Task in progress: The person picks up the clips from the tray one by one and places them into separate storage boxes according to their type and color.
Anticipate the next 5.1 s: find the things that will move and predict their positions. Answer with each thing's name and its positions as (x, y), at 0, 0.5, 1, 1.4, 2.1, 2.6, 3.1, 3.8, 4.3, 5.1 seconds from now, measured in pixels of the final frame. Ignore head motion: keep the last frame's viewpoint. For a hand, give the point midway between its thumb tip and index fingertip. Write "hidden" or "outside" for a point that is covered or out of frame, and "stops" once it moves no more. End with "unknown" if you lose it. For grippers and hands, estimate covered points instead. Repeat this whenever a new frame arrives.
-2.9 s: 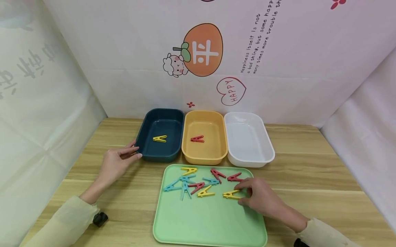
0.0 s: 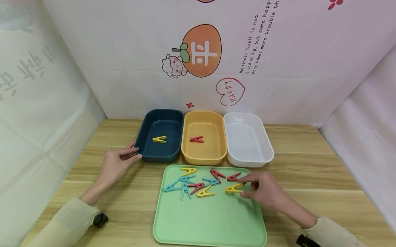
yellow clothespin: (234, 189) (233, 179) (231, 169) (231, 163) (228, 149) (222, 144) (213, 137) (192, 128) (181, 125) (169, 120)
right hand: (242, 189) (242, 180) (242, 170) (243, 163) (238, 151) (233, 146) (223, 139) (201, 129) (191, 125) (177, 120)

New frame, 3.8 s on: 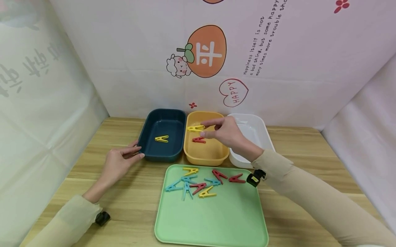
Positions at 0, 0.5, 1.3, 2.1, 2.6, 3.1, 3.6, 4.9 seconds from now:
yellow clothespin: (196, 128) (185, 125) (172, 120) (167, 120) (164, 122) (162, 123) (164, 123) (175, 131)
right hand: (204, 130) (194, 125) (180, 120) (174, 119) (171, 121) (169, 122) (171, 122) (205, 147)

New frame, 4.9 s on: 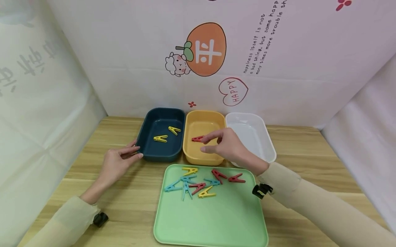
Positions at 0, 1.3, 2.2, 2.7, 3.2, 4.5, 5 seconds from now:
right hand: (204, 147) (238, 176) (242, 181) (242, 183) (240, 183) (238, 186) (240, 187)

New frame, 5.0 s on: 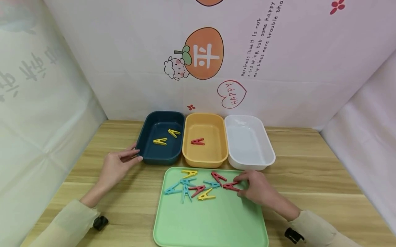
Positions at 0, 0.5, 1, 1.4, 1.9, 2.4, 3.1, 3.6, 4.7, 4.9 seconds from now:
red clothespin: (231, 186) (231, 186) (234, 187) (234, 187) (235, 188) (234, 186) (231, 179) (232, 170) (228, 149) (226, 146)
right hand: (239, 189) (239, 189) (241, 189) (243, 188) (243, 189) (243, 187) (241, 180) (241, 171) (238, 150) (236, 147)

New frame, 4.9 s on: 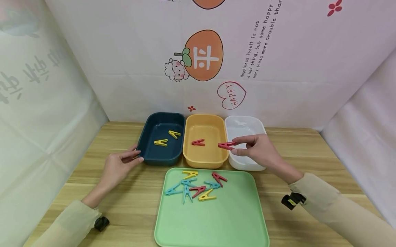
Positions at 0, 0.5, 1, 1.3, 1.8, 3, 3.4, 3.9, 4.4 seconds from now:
red clothespin: (226, 146) (221, 137) (216, 131) (214, 130) (209, 129) (207, 133) (208, 133) (208, 135) (214, 146)
right hand: (236, 148) (231, 139) (225, 133) (222, 131) (218, 130) (215, 133) stops

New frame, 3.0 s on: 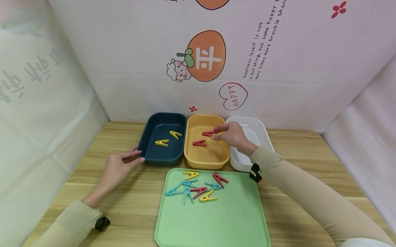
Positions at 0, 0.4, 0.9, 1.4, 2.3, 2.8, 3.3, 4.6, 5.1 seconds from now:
red clothespin: (209, 134) (209, 134) (210, 136) (215, 147) stops
right hand: (217, 134) (217, 134) (217, 136) (218, 136) (228, 159) (231, 171) (236, 181) (225, 181) (232, 184)

